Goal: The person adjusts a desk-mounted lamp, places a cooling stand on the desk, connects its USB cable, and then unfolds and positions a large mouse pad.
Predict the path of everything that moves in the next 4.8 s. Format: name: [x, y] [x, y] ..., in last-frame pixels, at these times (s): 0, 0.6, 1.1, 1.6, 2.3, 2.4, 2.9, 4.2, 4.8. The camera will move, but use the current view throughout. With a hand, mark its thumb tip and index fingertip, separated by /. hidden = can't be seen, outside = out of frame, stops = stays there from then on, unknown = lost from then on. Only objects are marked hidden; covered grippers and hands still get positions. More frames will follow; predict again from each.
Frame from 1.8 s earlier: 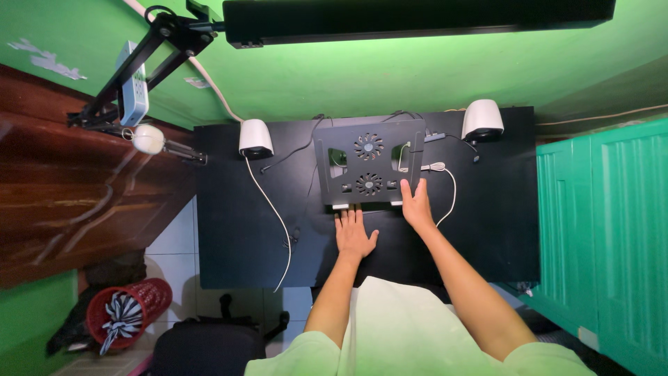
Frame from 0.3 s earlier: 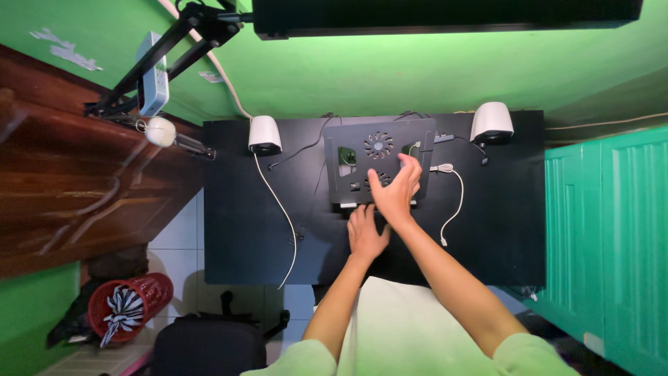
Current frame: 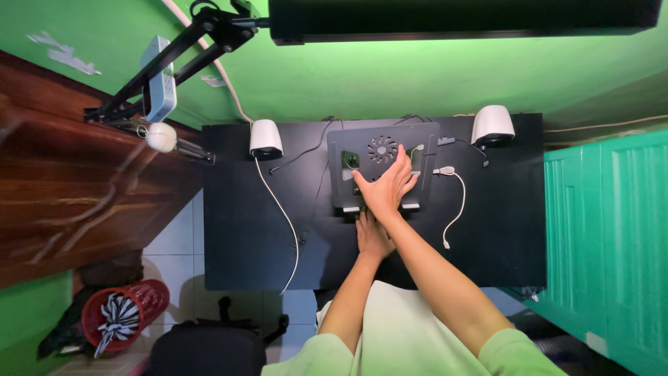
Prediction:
gray laptop cooling stand: [382, 167] [377, 167] [372, 169] [384, 166] [393, 160] [393, 160] [397, 153] [407, 155] [407, 155]
white and black speaker: [266, 139] [266, 139] [266, 139] [266, 139] [266, 139] [266, 139] [266, 139] [286, 150] [291, 141]
white and black speaker: [493, 125] [493, 125] [493, 125] [493, 125] [493, 125] [493, 125] [493, 125] [505, 117] [508, 124]
left hand: [399, 231]/[379, 203] [378, 234]/[353, 209] [372, 235]/[351, 208] [343, 202]/[335, 187] [346, 177]/[351, 174] [346, 177]/[350, 173] [349, 166]/[352, 161] [308, 157]/[275, 146] [305, 154]/[269, 141]
right hand: [354, 173]/[404, 147] [351, 175]/[403, 143] [351, 180]/[398, 141] [432, 166]/[440, 159] [435, 164]/[426, 167] [435, 164]/[426, 167] [440, 163]/[432, 163] [494, 128]/[522, 116] [499, 128]/[534, 103]

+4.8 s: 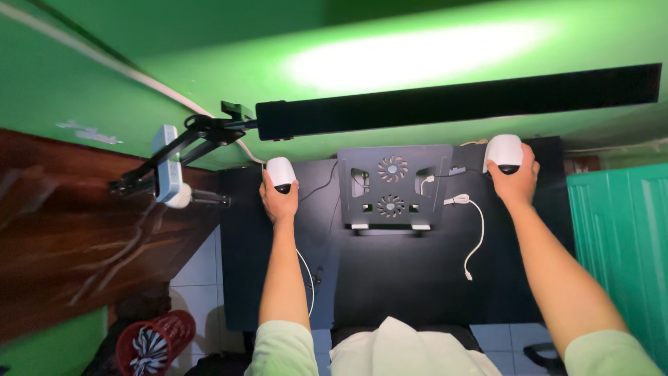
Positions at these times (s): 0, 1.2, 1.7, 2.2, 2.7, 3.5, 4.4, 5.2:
white and black speaker: [280, 175] [234, 162] stops
white and black speaker: [504, 155] [466, 141] stops
small black wired controller: [318, 276] [318, 276] [318, 276] [318, 276] [288, 278] [244, 280] [268, 267] [299, 226]
left hand: [297, 183]/[263, 170] [346, 255]/[318, 241] [366, 272]/[348, 257] [362, 277]/[353, 263] [284, 264]/[275, 257] [275, 261]/[272, 256] [289, 256]/[293, 248] [297, 217]/[296, 205]
right hand: [488, 164]/[523, 140] [450, 245]/[460, 247] [448, 259]/[456, 259] [419, 270]/[426, 272] [368, 264]/[381, 273] [299, 276]/[310, 274] [290, 259]/[291, 250] [314, 218]/[313, 209]

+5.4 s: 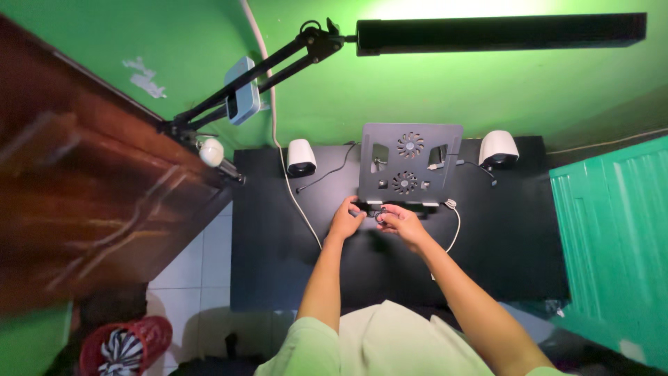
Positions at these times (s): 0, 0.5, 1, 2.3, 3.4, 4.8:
small black wired controller: [380, 216] [387, 200] [407, 204] [394, 202] [401, 207] hidden
left hand: [368, 213]/[361, 194] [372, 213]/[373, 211] [371, 206]/[371, 206] [368, 207]/[361, 191] [337, 211]/[330, 200] [386, 249]/[375, 240]
right hand: [382, 214]/[378, 207] [393, 206]/[389, 199] [402, 210]/[403, 207] [391, 218]/[400, 207] [410, 220]/[405, 224] [537, 369]/[523, 357]

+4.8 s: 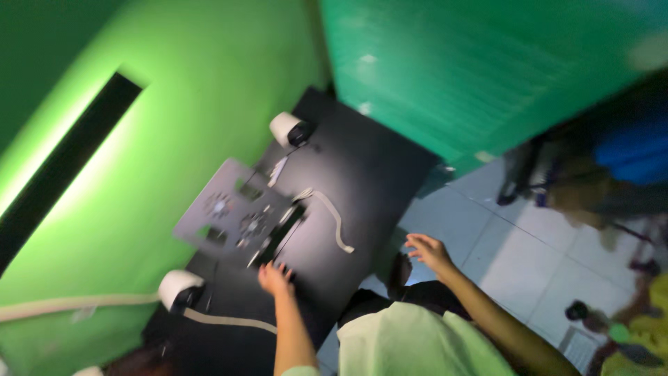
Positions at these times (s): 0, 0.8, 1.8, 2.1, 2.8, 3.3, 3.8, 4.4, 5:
left hand: [268, 257]/[261, 257] [517, 360]/[519, 358] outside outside outside outside outside outside outside
right hand: [409, 235]/[405, 234] outside outside outside outside outside outside outside outside

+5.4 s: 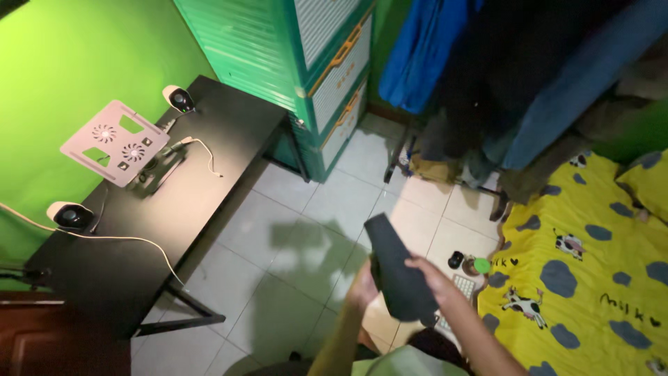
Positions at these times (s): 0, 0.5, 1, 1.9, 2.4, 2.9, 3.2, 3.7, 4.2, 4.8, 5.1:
large black mouse pad: [400, 272] [361, 170] [324, 158] [341, 161] [333, 117] [295, 128] [276, 128] [242, 98] [236, 71] [248, 68] [236, 77]
left hand: [369, 244]/[385, 243] [362, 172]/[359, 182] [326, 135]/[317, 137] [271, 234]/[281, 222] [298, 142]/[293, 127] [277, 104]/[280, 103] [251, 97]/[244, 96] [202, 79]/[203, 83] [228, 125]/[228, 125] [280, 177]/[279, 177] [261, 179]/[250, 174]
right hand: [408, 261]/[396, 252] [404, 186]/[399, 184] [341, 186]/[339, 181] [381, 103]/[372, 97] [352, 98]/[341, 100] [332, 86]/[320, 91] [310, 110]/[306, 116] [276, 93]/[273, 94] [237, 25]/[238, 8] outside [203, 24]/[205, 26]

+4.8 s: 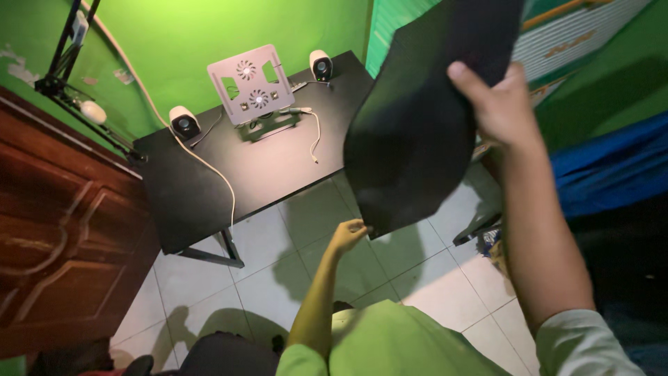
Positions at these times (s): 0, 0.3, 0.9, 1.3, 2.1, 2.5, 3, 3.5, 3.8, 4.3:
short white USB cable: [318, 129] [318, 129] [318, 129] [318, 129] [318, 129] [318, 129] [318, 129] [345, 110] [362, 92] [366, 84]
large black mouse pad: [423, 120] [406, 124] [361, 133] [374, 143] [328, 183] [322, 143] [332, 136] [334, 154] [336, 155] [337, 158]
left hand: [373, 223]/[370, 219] [355, 215]/[348, 200] [303, 199]/[306, 173] [309, 219]/[315, 220] [267, 193]/[268, 195] [263, 151]/[259, 152] [274, 149]/[269, 154] [271, 157]/[266, 160] stops
right hand: [458, 68]/[468, 52] [425, 89]/[424, 86] [379, 93]/[377, 90] [421, 77]/[423, 65] [403, 136]/[402, 133] [391, 106]/[395, 107] [389, 106]/[395, 98] [341, 113]/[347, 115] [358, 90]/[360, 89] [361, 82]/[362, 80]

